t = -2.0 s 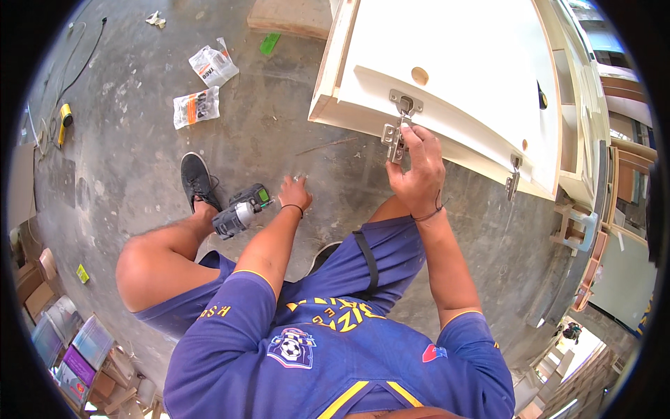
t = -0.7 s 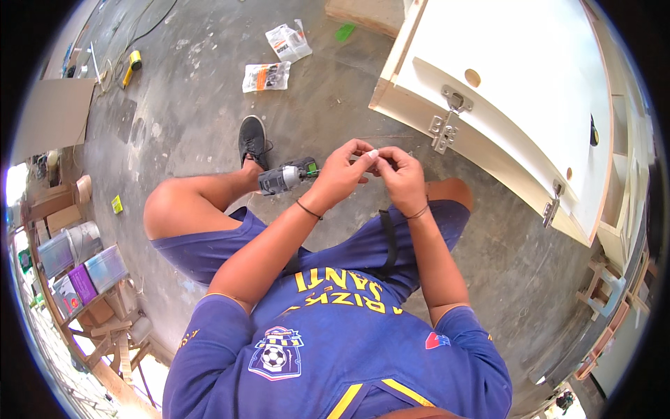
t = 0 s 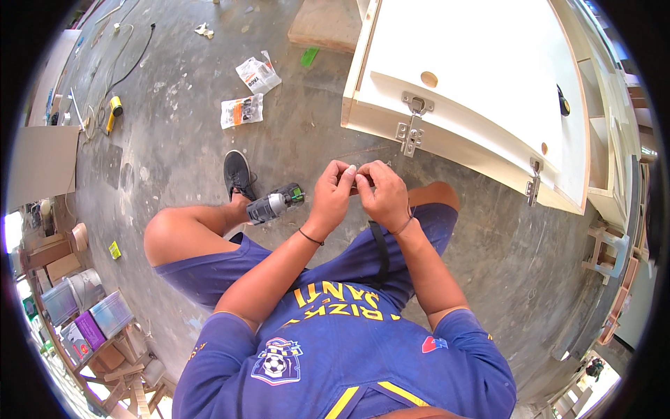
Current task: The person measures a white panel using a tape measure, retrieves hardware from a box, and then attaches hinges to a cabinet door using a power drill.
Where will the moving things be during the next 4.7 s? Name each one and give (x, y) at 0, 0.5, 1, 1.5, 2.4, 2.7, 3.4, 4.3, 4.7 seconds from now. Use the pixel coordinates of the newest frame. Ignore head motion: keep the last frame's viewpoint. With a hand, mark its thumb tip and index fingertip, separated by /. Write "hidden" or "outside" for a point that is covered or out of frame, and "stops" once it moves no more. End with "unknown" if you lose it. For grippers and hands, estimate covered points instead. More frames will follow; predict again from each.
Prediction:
grey and green cordless drill: (273, 204) (273, 204) (273, 204) (273, 204) (273, 204) (273, 204) (285, 204) (454, 294) (502, 284)
handful of small dark screws: (355, 178) (336, 177) (336, 176) (331, 177) (337, 179) (317, 169) hidden hidden hidden
small clear plastic screw bag: (355, 175) (335, 175) (336, 175) (332, 176) (340, 176) (364, 177) hidden hidden hidden
left hand: (351, 168)/(355, 173) (333, 153)/(336, 164) (332, 149)/(345, 158) (326, 153)/(337, 162) (333, 152)/(351, 160) (319, 150)/(331, 147) (288, 222)/(269, 201) (400, 263)/(359, 246) (348, 136)/(357, 141)
right hand: (362, 177)/(363, 176) (343, 198)/(349, 198) (347, 183)/(349, 174) (343, 180)/(344, 174) (353, 184)/(352, 176) (370, 187)/(371, 179) (487, 215)/(490, 211) (385, 261)/(411, 215) (471, 256)/(492, 256)

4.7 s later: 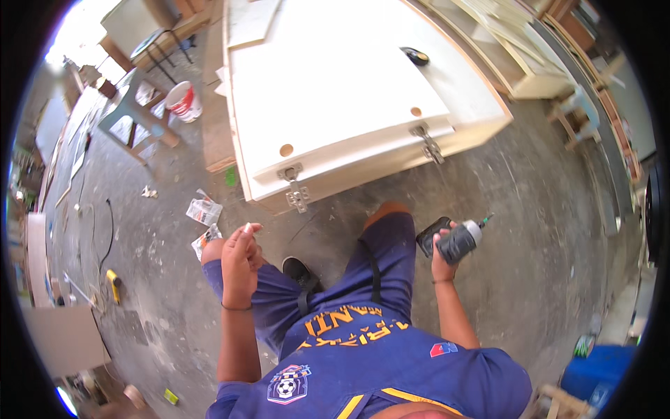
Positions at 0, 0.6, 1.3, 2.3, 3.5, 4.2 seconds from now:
grey and green cordless drill: (452, 241) (433, 246) (428, 255) stops
left hand: (249, 228)/(260, 227) (276, 193)/(270, 155) (288, 174)/(282, 156) (289, 169)/(284, 163) stops
right hand: (431, 238)/(450, 223) (420, 248)/(439, 247) (434, 288)/(439, 281) (424, 128)/(421, 118) (416, 140)/(423, 116) (421, 129)/(420, 120)

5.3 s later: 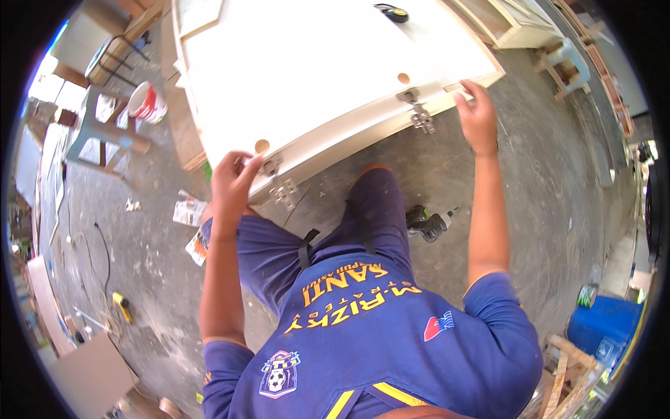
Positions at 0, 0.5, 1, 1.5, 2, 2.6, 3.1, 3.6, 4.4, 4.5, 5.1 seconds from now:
grey and green cordless drill: (429, 223) (418, 224) (440, 220) (436, 215) (429, 212) (458, 199) (473, 183) (480, 102) (457, 74) (457, 73) (451, 70)
handful of small dark screws: hidden (315, 248) (355, 224) (355, 191) hidden hidden hidden hidden hidden hidden hidden
left hand: (257, 164)/(252, 164) (319, 233)/(324, 226) (352, 211)/(363, 206) (355, 163)/(358, 177) (367, 163)/(363, 180) (393, 111)/(384, 112) (397, 95)/(386, 77) (401, 90)/(402, 82) stops
right hand: (454, 100)/(458, 89) (405, 235)/(418, 230) (428, 220)/(433, 216) (420, 232)/(425, 209) (413, 230)/(416, 210) (439, 203)/(446, 187) (456, 189)/(464, 174) (471, 113)/(471, 107) (452, 86)/(453, 85) stops

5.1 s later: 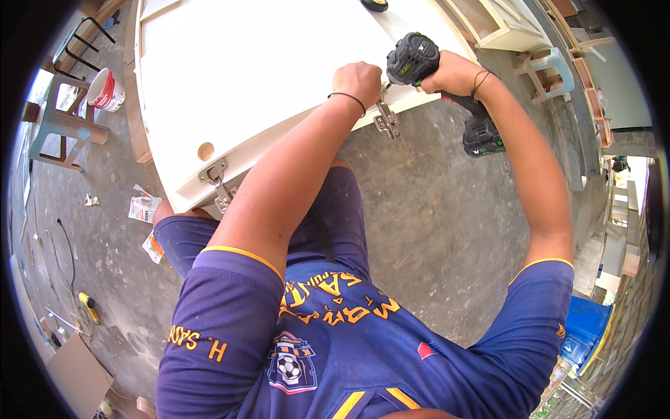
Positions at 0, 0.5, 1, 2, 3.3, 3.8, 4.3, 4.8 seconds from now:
grey and green cordless drill: (431, 75) (430, 73) (428, 74) (421, 75) (410, 177) (410, 180) (404, 180) (405, 174)
handful of small dark screws: hidden hidden hidden hidden (332, 151) (331, 152) (336, 155) (353, 150)
left hand: (370, 83)/(372, 83) (370, 86)/(373, 83) (370, 87)/(372, 84) (371, 87)/(370, 83) (339, 138)/(345, 127) (325, 127)/(346, 132) (330, 125)/(356, 139) (352, 114)/(375, 129)
right hand: (428, 87)/(431, 85) (428, 87)/(431, 85) (428, 88)/(431, 84) (423, 92)/(426, 89) (399, 189)/(398, 172) (398, 191)/(398, 173) (392, 193)/(392, 176) (392, 188)/(392, 170)

